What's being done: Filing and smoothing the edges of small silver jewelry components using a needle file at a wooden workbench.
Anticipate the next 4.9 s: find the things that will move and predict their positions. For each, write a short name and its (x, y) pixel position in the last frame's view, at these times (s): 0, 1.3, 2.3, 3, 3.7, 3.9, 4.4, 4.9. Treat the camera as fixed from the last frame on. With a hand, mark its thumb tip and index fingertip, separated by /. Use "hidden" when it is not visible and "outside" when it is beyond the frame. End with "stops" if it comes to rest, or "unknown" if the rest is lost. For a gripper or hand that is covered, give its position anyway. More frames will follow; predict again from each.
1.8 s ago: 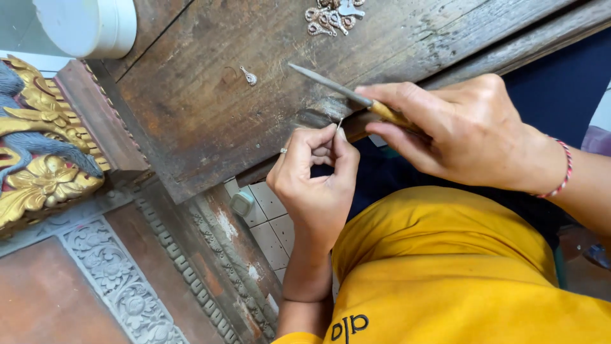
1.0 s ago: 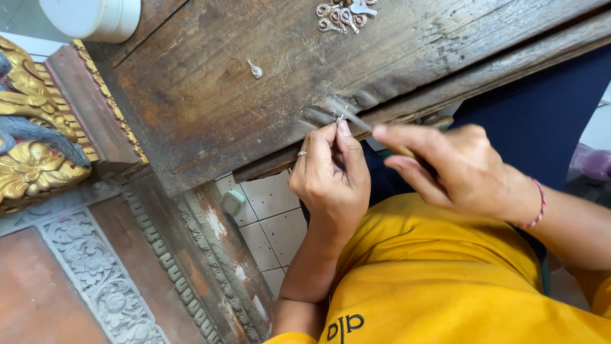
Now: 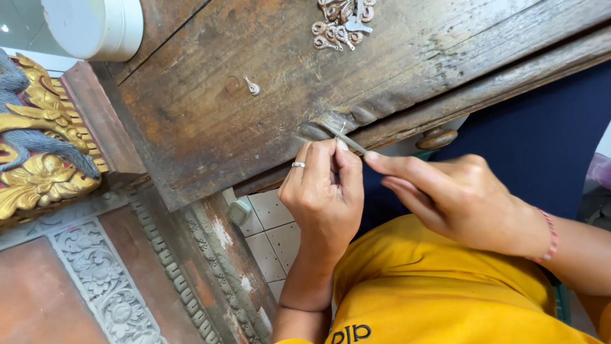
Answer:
needle file with wooden handle: (378, 160) (396, 152) (388, 150) (395, 144) (416, 145) (407, 156) (406, 168) (386, 143)
left hand: (334, 145)/(340, 156) (331, 150)/(333, 168) (335, 145)/(338, 165) (337, 143)/(338, 163) (334, 143)/(335, 164) (337, 143)/(336, 164) stops
right hand: (392, 190)/(375, 160) (416, 172)/(395, 155) (403, 175)/(384, 150) (414, 172)/(396, 143) (431, 161)/(411, 143) (428, 175)/(402, 155) (431, 186)/(402, 167) (406, 161)/(379, 142)

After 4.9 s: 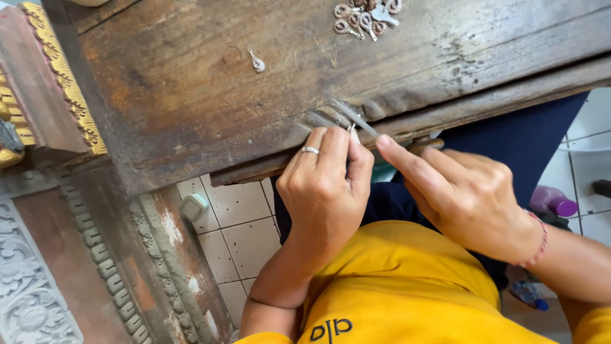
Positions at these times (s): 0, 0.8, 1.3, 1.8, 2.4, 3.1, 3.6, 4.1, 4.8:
needle file with wooden handle: (389, 145) (413, 131) (399, 144) (411, 151) (380, 177) (387, 165) (384, 161) (392, 160) (378, 126)
small silver jewelry piece: (351, 127) (361, 175) (355, 161) (351, 134) (360, 131) (358, 128) (358, 128) (357, 128) (358, 163)
left hand: (346, 137)/(346, 157) (365, 182)/(350, 202) (353, 171)/(357, 176) (340, 138)/(348, 150) (348, 135)/(357, 155) (352, 137)/(359, 161) (353, 139)/(358, 161) (352, 140)/(357, 157) (361, 172)/(355, 177)
right hand: (405, 165)/(383, 143) (390, 162)/(381, 141) (372, 163)/(368, 161) (407, 174)/(395, 136) (390, 197)/(380, 169) (402, 186)/(387, 156) (396, 191)/(385, 156) (406, 191)/(389, 155) (371, 159)/(365, 158)

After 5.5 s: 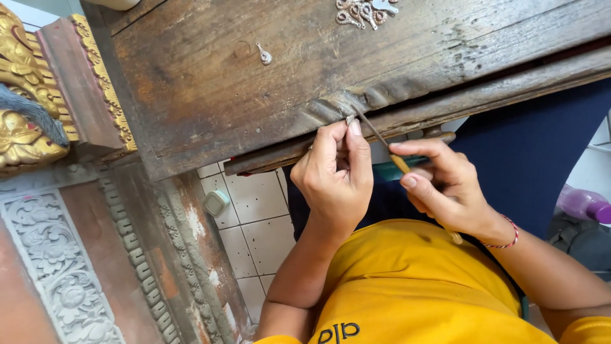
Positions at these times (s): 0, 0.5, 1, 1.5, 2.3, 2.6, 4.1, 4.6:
needle file with wooden handle: (394, 156) (385, 138) (384, 137) (406, 133) (367, 112) (371, 109) (392, 157) (396, 152)
small silver jewelry piece: (350, 119) (350, 119) (352, 117) (353, 116) (355, 136) (352, 129) (353, 114) (355, 113)
left hand: (348, 123)/(356, 136) (351, 125)/(353, 146) (352, 125)/(352, 146) (350, 123)/(348, 149) (355, 141)/(352, 151) (350, 136)/(353, 138) (348, 125)/(347, 146) (351, 123)/(348, 146)
right hand: (407, 177)/(394, 150) (393, 165)/(384, 130) (397, 166)/(376, 133) (425, 162)/(400, 126) (373, 137)/(385, 137) (369, 133)/(362, 125) (397, 178)/(392, 152) (402, 172)/(392, 148)

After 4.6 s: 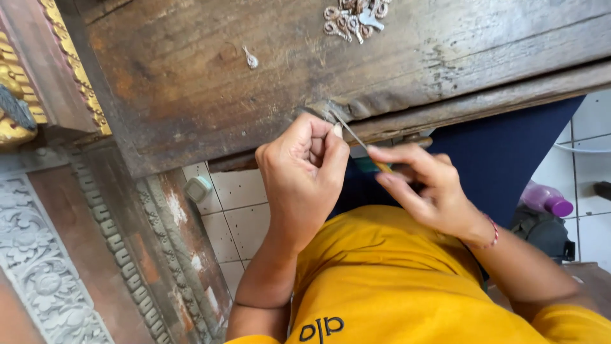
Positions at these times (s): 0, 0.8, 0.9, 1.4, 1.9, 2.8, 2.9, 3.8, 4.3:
needle file with wooden handle: (375, 158) (378, 140) (386, 155) (369, 111) (359, 121) (357, 141) (359, 143) (354, 145) (362, 154)
small silver jewelry piece: (337, 124) (337, 122) (337, 121) (337, 140) (328, 144) (331, 126) stops
left hand: (333, 134)/(329, 157) (335, 127)/(332, 150) (333, 128)/(331, 151) (336, 148)/(331, 162) (334, 151)/(331, 155) (330, 133)/(327, 155) (332, 134)/(327, 155) (328, 135)/(320, 157) (326, 134)/(327, 153)
right hand: (380, 177)/(371, 153) (385, 162)/(374, 133) (394, 176)/(381, 153) (357, 139)/(350, 115) (351, 145)/(342, 137) (360, 160)/(350, 134) (365, 162)/(354, 136) (362, 165)/(348, 137) (371, 173)/(356, 149)

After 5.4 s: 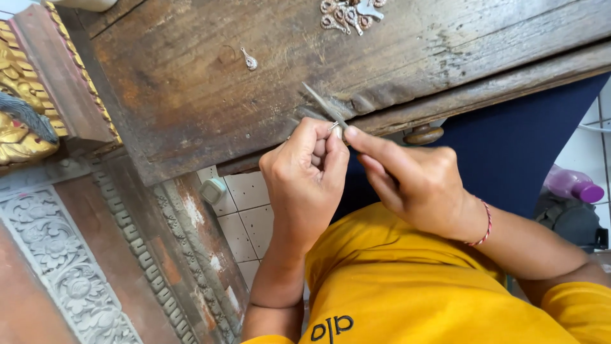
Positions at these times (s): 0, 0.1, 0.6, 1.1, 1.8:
needle file with wooden handle: (359, 141) (369, 134) (358, 139) (352, 140) (382, 107)
small silver jewelry piece: (335, 125) (337, 123) (334, 125) (334, 127) (347, 137)
left hand: (332, 133)/(333, 151) (331, 134)/(333, 152) (333, 132)/(334, 150) (331, 133)/(331, 153) (352, 145)/(353, 141)
right hand: (370, 161)/(355, 138) (375, 154)/(364, 126) (363, 159)/(355, 131) (362, 163)/(348, 133) (363, 135)/(364, 134)

